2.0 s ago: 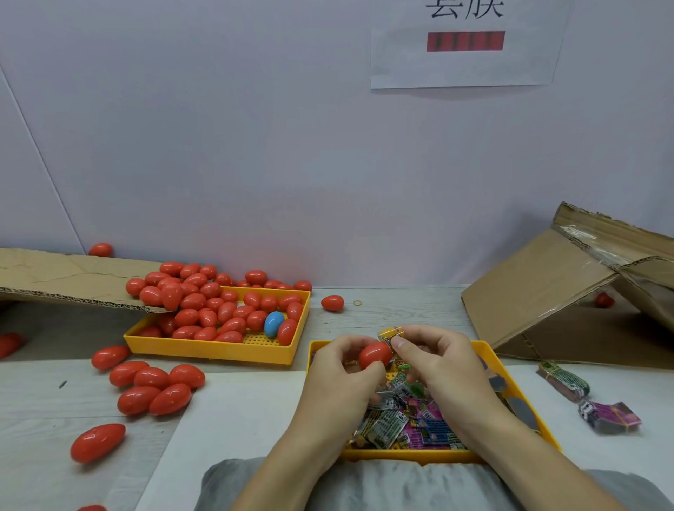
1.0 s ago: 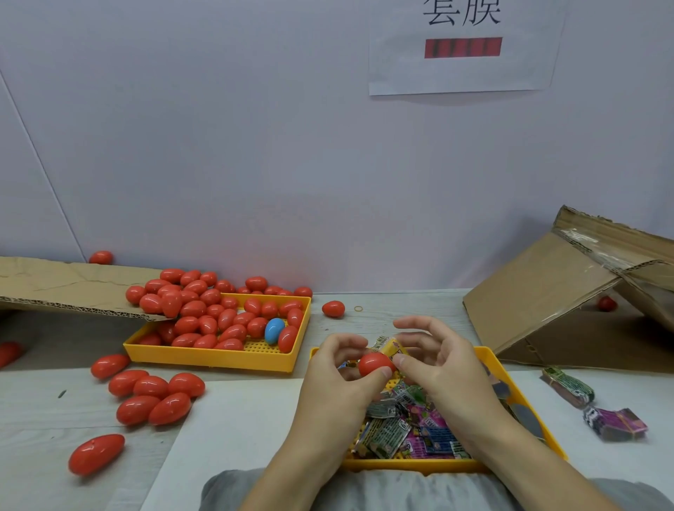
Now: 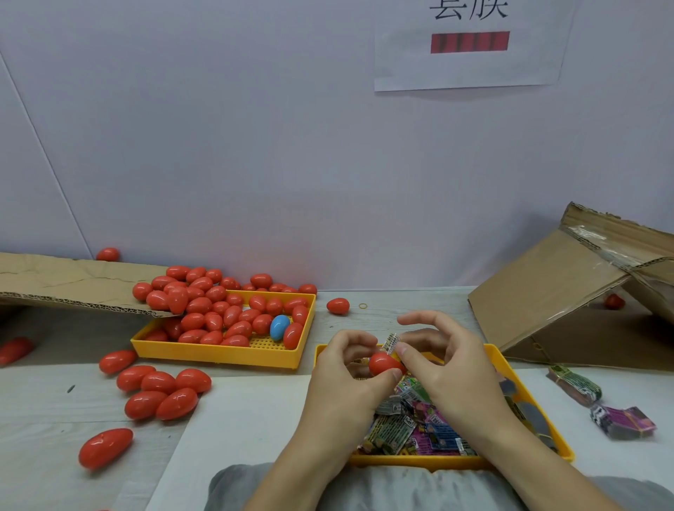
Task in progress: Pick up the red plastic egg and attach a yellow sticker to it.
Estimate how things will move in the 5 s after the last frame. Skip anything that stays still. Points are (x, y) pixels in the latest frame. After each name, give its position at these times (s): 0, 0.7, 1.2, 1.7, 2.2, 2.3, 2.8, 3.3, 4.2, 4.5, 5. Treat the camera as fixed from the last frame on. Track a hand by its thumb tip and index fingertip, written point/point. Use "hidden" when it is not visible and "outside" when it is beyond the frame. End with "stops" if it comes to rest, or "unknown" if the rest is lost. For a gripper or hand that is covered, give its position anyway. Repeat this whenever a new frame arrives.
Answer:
red plastic egg: (384, 363) (380, 359) (379, 359) (376, 357) (375, 350) (373, 349) (368, 347) (370, 347) (377, 345) (384, 358) (391, 365)
yellow sticker sleeve: (391, 345) (391, 342) (387, 340) (387, 341) (385, 338) (384, 336) (378, 335) (380, 336) (388, 335) (396, 343) (405, 342)
left hand: (402, 371)/(380, 343) (400, 366)/(379, 340) (400, 363)/(382, 334) (399, 361)/(386, 335) (390, 355)/(378, 332) (389, 352)/(374, 330) (383, 348)/(370, 329) (384, 351)/(375, 332) (395, 352)/(376, 331) (403, 367)/(381, 336) (408, 378)/(389, 338)
right hand: (394, 343)/(397, 322) (391, 347)/(396, 322) (389, 349)/(394, 323) (386, 350)/(388, 321) (386, 360)/(394, 310) (387, 358)/(396, 311) (387, 351)/(394, 317) (388, 350)/(392, 319) (362, 369)/(377, 315) (397, 354)/(399, 316) (395, 341)/(403, 314)

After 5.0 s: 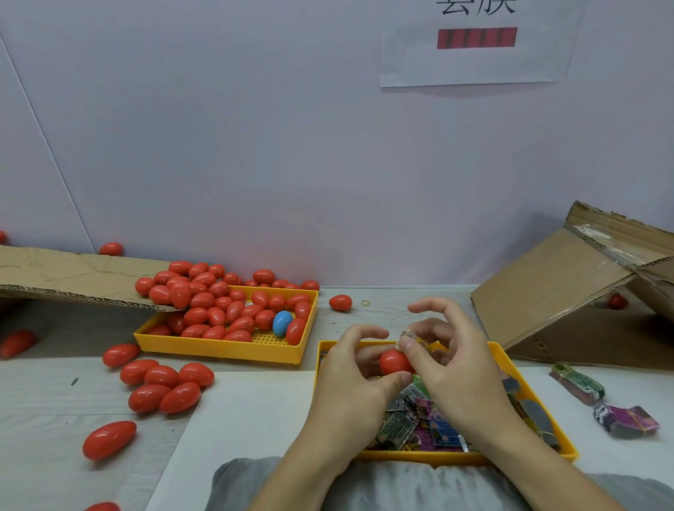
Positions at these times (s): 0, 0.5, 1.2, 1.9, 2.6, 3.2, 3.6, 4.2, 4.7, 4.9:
red plastic egg: (395, 361) (390, 357) (381, 351) (381, 348) (376, 342) (376, 342) (382, 347) (380, 342) stops
yellow sticker sleeve: (409, 339) (404, 340) (387, 336) (385, 333) (384, 335) (380, 337) (384, 341) (379, 339) (386, 343) (384, 343)
left hand: (412, 375)/(393, 335) (410, 367)/(398, 337) (372, 332)/(381, 332) (370, 328)/(378, 329) (393, 339)/(380, 335) (394, 343)/(375, 335) (379, 328)/(400, 335) (395, 341)/(405, 354) (382, 325)/(404, 337) (381, 327)/(406, 344)
right hand: (399, 338)/(407, 311) (393, 340)/(402, 314) (385, 352)/(395, 316) (363, 369)/(384, 315) (369, 371)/(382, 317) (371, 370)/(381, 319) (371, 371)/(381, 321) (375, 367)/(383, 319) stops

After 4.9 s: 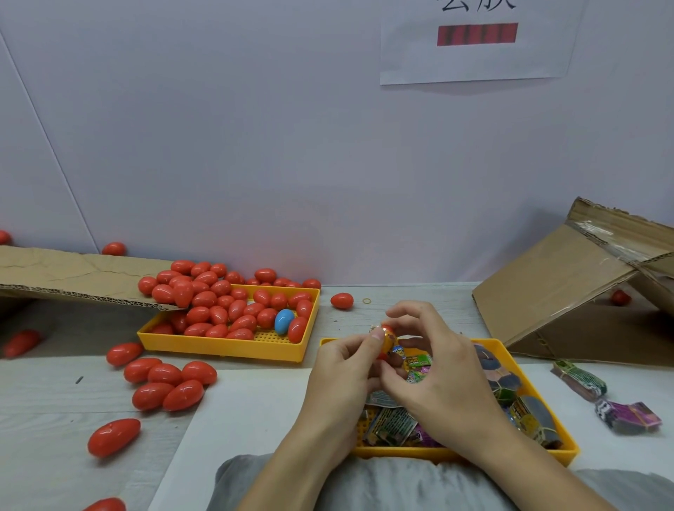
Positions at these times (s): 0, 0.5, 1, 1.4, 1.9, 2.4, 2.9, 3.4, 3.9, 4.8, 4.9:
left hand: (382, 325)/(408, 341) (365, 326)/(395, 341) (376, 320)/(396, 331) (376, 325)/(401, 335) (370, 332)/(399, 341) (385, 330)/(400, 342) (374, 327)/(391, 337) (373, 333)/(406, 345) (388, 331)/(405, 349) (378, 333)/(405, 348) (383, 331)/(408, 348)

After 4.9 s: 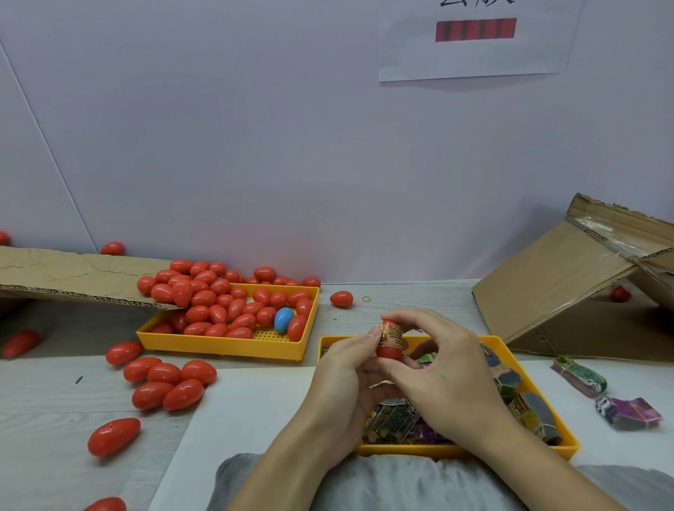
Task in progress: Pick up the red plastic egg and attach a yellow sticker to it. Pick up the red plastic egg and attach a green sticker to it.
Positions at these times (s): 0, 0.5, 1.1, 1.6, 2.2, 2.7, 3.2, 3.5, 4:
red plastic egg: (391, 340) (389, 329) (382, 333) (400, 328) (583, 198) hidden hidden hidden hidden
yellow sticker sleeve: (391, 336) (390, 330) (382, 336) (400, 329) (584, 190) hidden hidden hidden hidden
red plastic egg: (341, 298) (341, 298) (341, 298) (341, 298) (341, 298) (341, 298) (341, 298) (338, 299) (346, 275)
left hand: (382, 329)/(407, 345) (383, 332)/(386, 334) (394, 337)/(372, 337) (366, 319)/(375, 333) (364, 329)/(376, 335) (369, 332)/(385, 340) (371, 337)/(386, 341) (365, 339)/(380, 341) (355, 332)/(367, 330)
right hand: (369, 360)/(377, 319) (384, 342)/(377, 303) (374, 353)/(377, 322) (397, 332)/(398, 318) (576, 202)/(563, 187) (427, 306)/(415, 303) (347, 288)/(344, 276) (334, 303)/(331, 289) (337, 275)/(341, 267)

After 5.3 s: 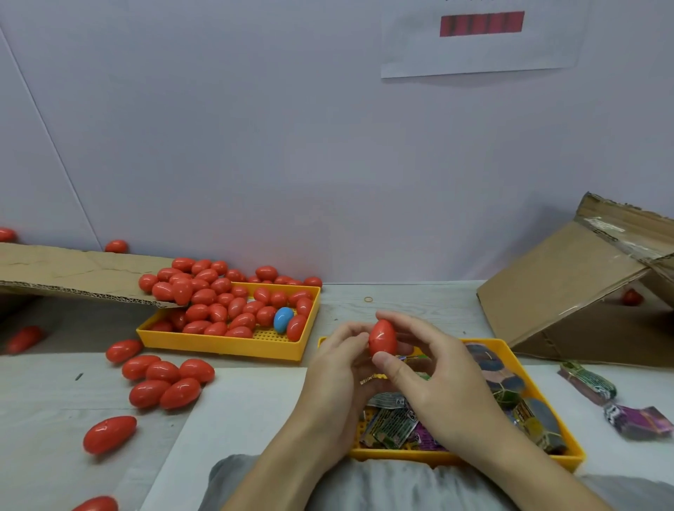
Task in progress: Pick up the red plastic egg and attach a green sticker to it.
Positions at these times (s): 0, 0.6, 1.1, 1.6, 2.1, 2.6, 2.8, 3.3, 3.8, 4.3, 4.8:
red plastic egg: (382, 339) (378, 344) (377, 348) (377, 339) (341, 338) (339, 341) (338, 342) (339, 343) (340, 343) (345, 347) (360, 370)
green sticker sleeve: (388, 400) (388, 400) (388, 400) (388, 400) (388, 400) (373, 396) (370, 392) (370, 385) (371, 392) (410, 335) (399, 347)
left hand: (369, 335)/(390, 333) (382, 327)/(394, 334) (373, 337)/(408, 347) (377, 330)/(389, 331) (346, 320)/(346, 319) (338, 323)/(348, 311) (338, 322)/(347, 312) (338, 322)/(348, 312) (339, 324)/(349, 313) (347, 323)/(359, 320) (379, 344)/(382, 349)
right hand: (373, 354)/(374, 309) (371, 364)/(371, 315) (360, 374)/(368, 320) (373, 352)/(374, 317) (401, 343)/(387, 336) (369, 397)/(372, 385) (368, 392)/(370, 392) (371, 385)/(368, 389) (365, 398)/(369, 395) (406, 334)/(404, 328) (399, 335)/(397, 336)

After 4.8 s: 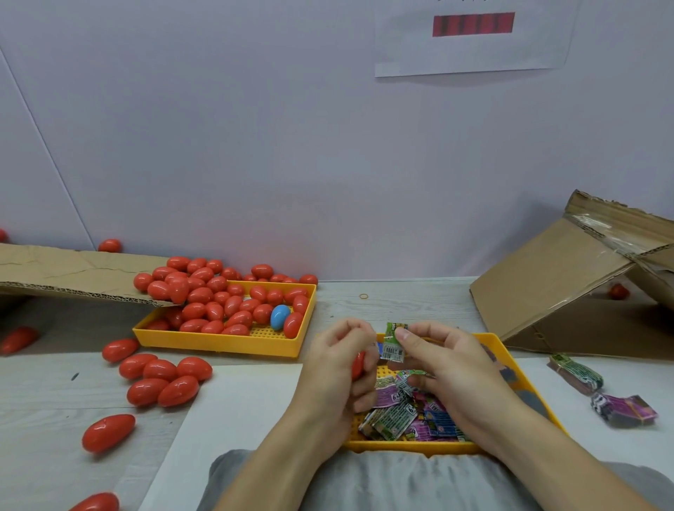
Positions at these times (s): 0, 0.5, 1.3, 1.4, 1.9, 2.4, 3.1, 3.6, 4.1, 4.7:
red plastic egg: (357, 363) (354, 351) (349, 349) (352, 352) (364, 370) (364, 360) (355, 350) (366, 343) (380, 335) (383, 336)
green sticker sleeve: (395, 341) (392, 335) (386, 336) (389, 337) (394, 346) (389, 336) (386, 340) (407, 324) (404, 321) (414, 319)
left hand: (375, 338)/(378, 343) (394, 337)/(389, 342) (386, 332)/(385, 338) (386, 336)/(388, 346) (393, 333)/(383, 365) (400, 351)/(390, 339) (379, 350)/(391, 335) (371, 341)/(374, 327) (392, 335)/(380, 321) (393, 335)/(382, 325)
right hand: (395, 329)/(393, 331) (396, 323)/(387, 337) (388, 332)/(394, 342) (394, 332)/(401, 347) (394, 343)/(382, 324) (394, 342)/(385, 314) (395, 340)/(385, 308) (411, 321)/(415, 303) (404, 322)/(415, 298) (403, 324)/(415, 301)

